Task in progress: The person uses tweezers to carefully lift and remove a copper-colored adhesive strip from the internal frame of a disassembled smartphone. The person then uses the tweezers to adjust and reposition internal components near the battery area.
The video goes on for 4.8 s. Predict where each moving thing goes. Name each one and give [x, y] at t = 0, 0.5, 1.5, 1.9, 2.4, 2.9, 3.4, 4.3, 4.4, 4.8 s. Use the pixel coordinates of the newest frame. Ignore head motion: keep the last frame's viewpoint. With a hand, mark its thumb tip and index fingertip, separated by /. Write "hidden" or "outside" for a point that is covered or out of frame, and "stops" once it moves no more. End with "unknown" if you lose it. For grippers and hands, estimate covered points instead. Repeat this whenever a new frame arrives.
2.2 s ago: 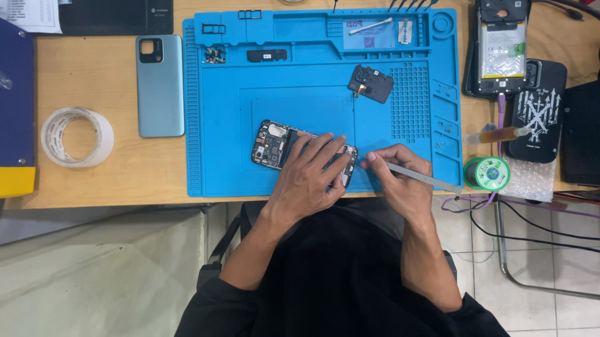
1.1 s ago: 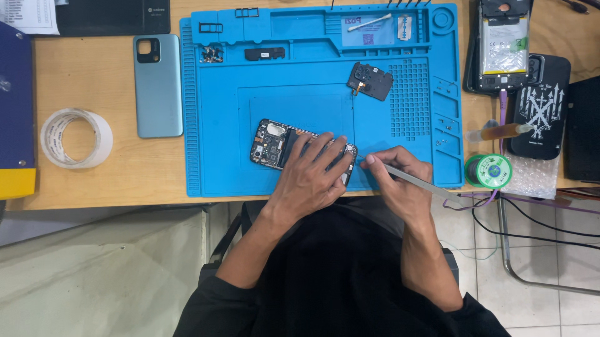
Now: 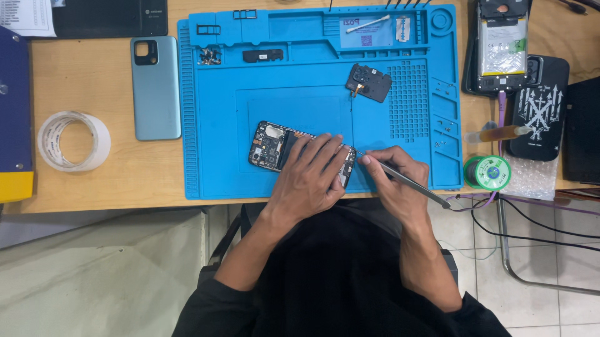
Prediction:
right hand: [363, 156]/[367, 156] [363, 156]/[368, 154] [374, 150]/[377, 152] [374, 150]/[376, 152] [372, 151]/[374, 154] [367, 155]/[370, 155] stops

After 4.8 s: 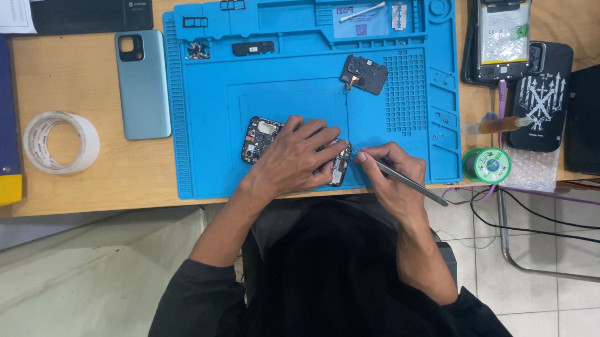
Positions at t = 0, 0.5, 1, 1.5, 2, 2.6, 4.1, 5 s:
left hand: [330, 162]/[346, 145] [330, 162]/[347, 145] [330, 165]/[346, 147] [329, 163]/[343, 146] [331, 161]/[340, 149] [328, 154]/[337, 149] [327, 154]/[338, 144] [291, 172]/[276, 144]

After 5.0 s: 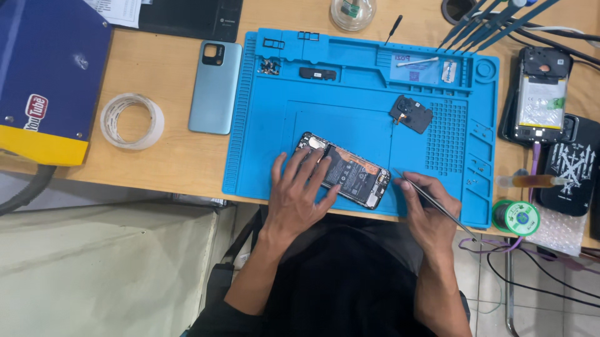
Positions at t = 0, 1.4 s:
metal tweezers: [435, 204] [517, 21]
left hand: [338, 186]/[331, 158] [351, 186]/[329, 161]
right hand: [403, 181]/[404, 174] [429, 30]/[438, 29]

